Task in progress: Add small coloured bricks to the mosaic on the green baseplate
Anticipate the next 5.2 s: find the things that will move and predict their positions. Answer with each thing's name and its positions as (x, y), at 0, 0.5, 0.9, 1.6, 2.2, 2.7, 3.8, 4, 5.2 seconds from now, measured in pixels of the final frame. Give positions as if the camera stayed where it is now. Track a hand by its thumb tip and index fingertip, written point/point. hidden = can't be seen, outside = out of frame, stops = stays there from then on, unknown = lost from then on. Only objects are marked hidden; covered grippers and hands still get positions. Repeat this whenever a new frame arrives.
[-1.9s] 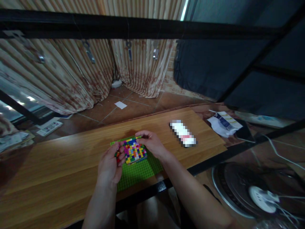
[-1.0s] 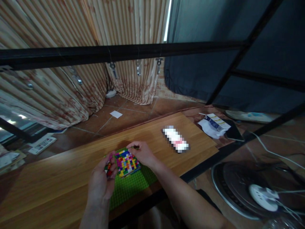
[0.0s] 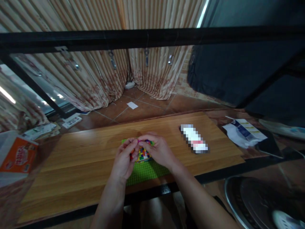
handful of small coloured bricks: (132, 155) (131, 153) (131, 152) (129, 151) (129, 153) (129, 153) hidden hidden (124, 152)
small pink brick: (137, 141) (140, 141) (147, 138) (151, 142) stops
left hand: (139, 141)/(137, 144) (141, 141)/(140, 148) (137, 140)/(137, 144) (134, 140)/(134, 144) (134, 140)/(133, 145) (134, 140)/(134, 145) (138, 141)/(139, 144) (141, 142)/(140, 146) (125, 145)/(125, 141)
right hand: (140, 143)/(136, 144) (141, 142)/(137, 144) (147, 140)/(146, 138) (151, 140)/(148, 141) (152, 138)/(150, 137) (149, 136)/(148, 137) (143, 139)/(138, 137) (141, 142)/(136, 143) (153, 138)/(150, 141)

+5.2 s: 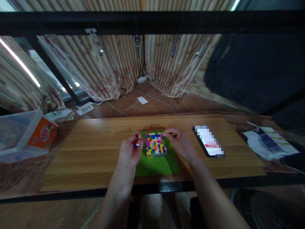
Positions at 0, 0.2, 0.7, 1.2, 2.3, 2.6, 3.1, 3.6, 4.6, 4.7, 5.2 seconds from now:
handful of small coloured bricks: (136, 144) (136, 144) (137, 144) (140, 143) (148, 146) (149, 146) (145, 145) (140, 145) (141, 145) stops
small white brick: hidden hidden hidden hidden (152, 137) (154, 137) (164, 133) (163, 137) stops
left hand: (137, 137)/(137, 133) (138, 137)/(139, 132) (139, 134)/(140, 132) (136, 131)/(144, 131) (154, 131)/(156, 138) (154, 131)/(157, 143) (149, 129)/(154, 137) (144, 132)/(146, 133) (147, 133)/(148, 134) (147, 133)/(147, 134) (146, 130)/(148, 133)
right hand: (165, 133)/(162, 136) (165, 134)/(162, 136) (164, 134)/(162, 132) (162, 134)/(160, 133) (162, 135)/(158, 132) (155, 140)/(153, 136) (164, 134)/(163, 135) (163, 138)/(163, 139) (162, 137)/(162, 131) stops

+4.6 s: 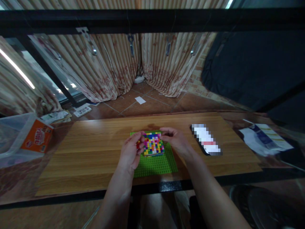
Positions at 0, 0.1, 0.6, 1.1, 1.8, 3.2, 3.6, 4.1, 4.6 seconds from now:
handful of small coloured bricks: (138, 145) (138, 145) (140, 145) (139, 141) (140, 139) (130, 142) (129, 142) (130, 143) (132, 143)
small white brick: hidden hidden hidden (140, 144) (142, 144) (158, 137) stops
small orange brick: hidden hidden hidden (141, 137) (143, 135) (131, 138) (131, 138) (131, 138) hidden
left hand: (144, 133)/(144, 134) (144, 133)/(144, 134) (143, 131)/(145, 133) (132, 127)/(140, 128) (131, 127)/(143, 127) (129, 132)/(134, 132) stops
right hand: (159, 137)/(159, 131) (159, 138)/(158, 132) (159, 137)/(159, 133) (157, 133)/(156, 131) (144, 145)/(141, 147) (159, 137)/(157, 138) (159, 136)/(157, 136) (158, 138)/(158, 134) (157, 137)/(158, 134)

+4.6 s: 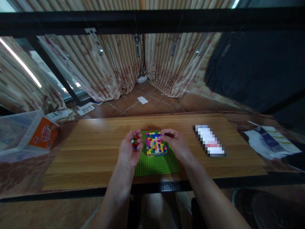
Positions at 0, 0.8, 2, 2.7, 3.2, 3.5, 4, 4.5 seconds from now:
small orange brick: hidden hidden hidden (152, 133) (152, 133) (152, 133) (156, 134) (160, 135)
left hand: (134, 132)/(139, 131) (139, 135)/(140, 130) (153, 131)/(149, 143) (154, 132)/(151, 142) (155, 133)/(150, 142) (155, 133)/(150, 142) (153, 133)/(153, 138) (149, 133)/(149, 136)
right hand: (160, 136)/(161, 134) (162, 132)/(160, 131) (150, 140)/(148, 137) (154, 136)/(149, 135) (154, 136)/(150, 136) (154, 136)/(151, 136) (158, 133)/(154, 134) (161, 136)/(160, 136)

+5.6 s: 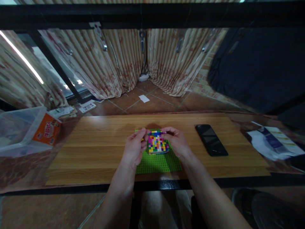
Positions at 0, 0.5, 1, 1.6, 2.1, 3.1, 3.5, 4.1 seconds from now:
left hand: (148, 129)/(150, 133) (146, 135)/(149, 130) (154, 128)/(154, 140) (154, 128)/(154, 144) (158, 132)/(151, 140) (162, 133)/(157, 138) stops
right hand: (161, 136)/(162, 132) (164, 128)/(163, 126) (158, 133)/(152, 131) (153, 137)/(149, 136) (155, 135)/(152, 131) (159, 134)/(157, 134) stops

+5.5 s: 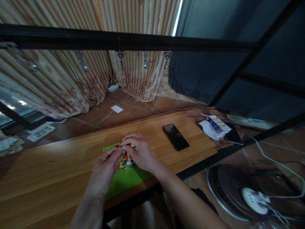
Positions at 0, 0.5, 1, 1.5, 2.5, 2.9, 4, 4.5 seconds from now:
handful of small coloured bricks: hidden hidden (98, 164) (101, 159) (103, 160) (105, 160) hidden hidden
small white brick: (121, 146) (121, 146) (122, 146) (129, 146) (129, 150) (128, 150) hidden hidden
small white brick: hidden hidden hidden hidden (101, 160) (103, 154) (113, 149) (117, 151)
left hand: (125, 149)/(124, 154) (123, 148)/(121, 151) (103, 156)/(100, 148) (102, 150)/(103, 149) (101, 149)/(107, 148) (103, 150)/(109, 148) (115, 146)/(118, 158) (116, 147)/(118, 156)
right hand: (124, 146)/(120, 149) (124, 146)/(121, 148) (125, 145)/(121, 148) (130, 143)/(126, 144) (128, 149)/(128, 145) (127, 149)/(127, 146) (119, 153)/(117, 151) (121, 150)/(117, 151)

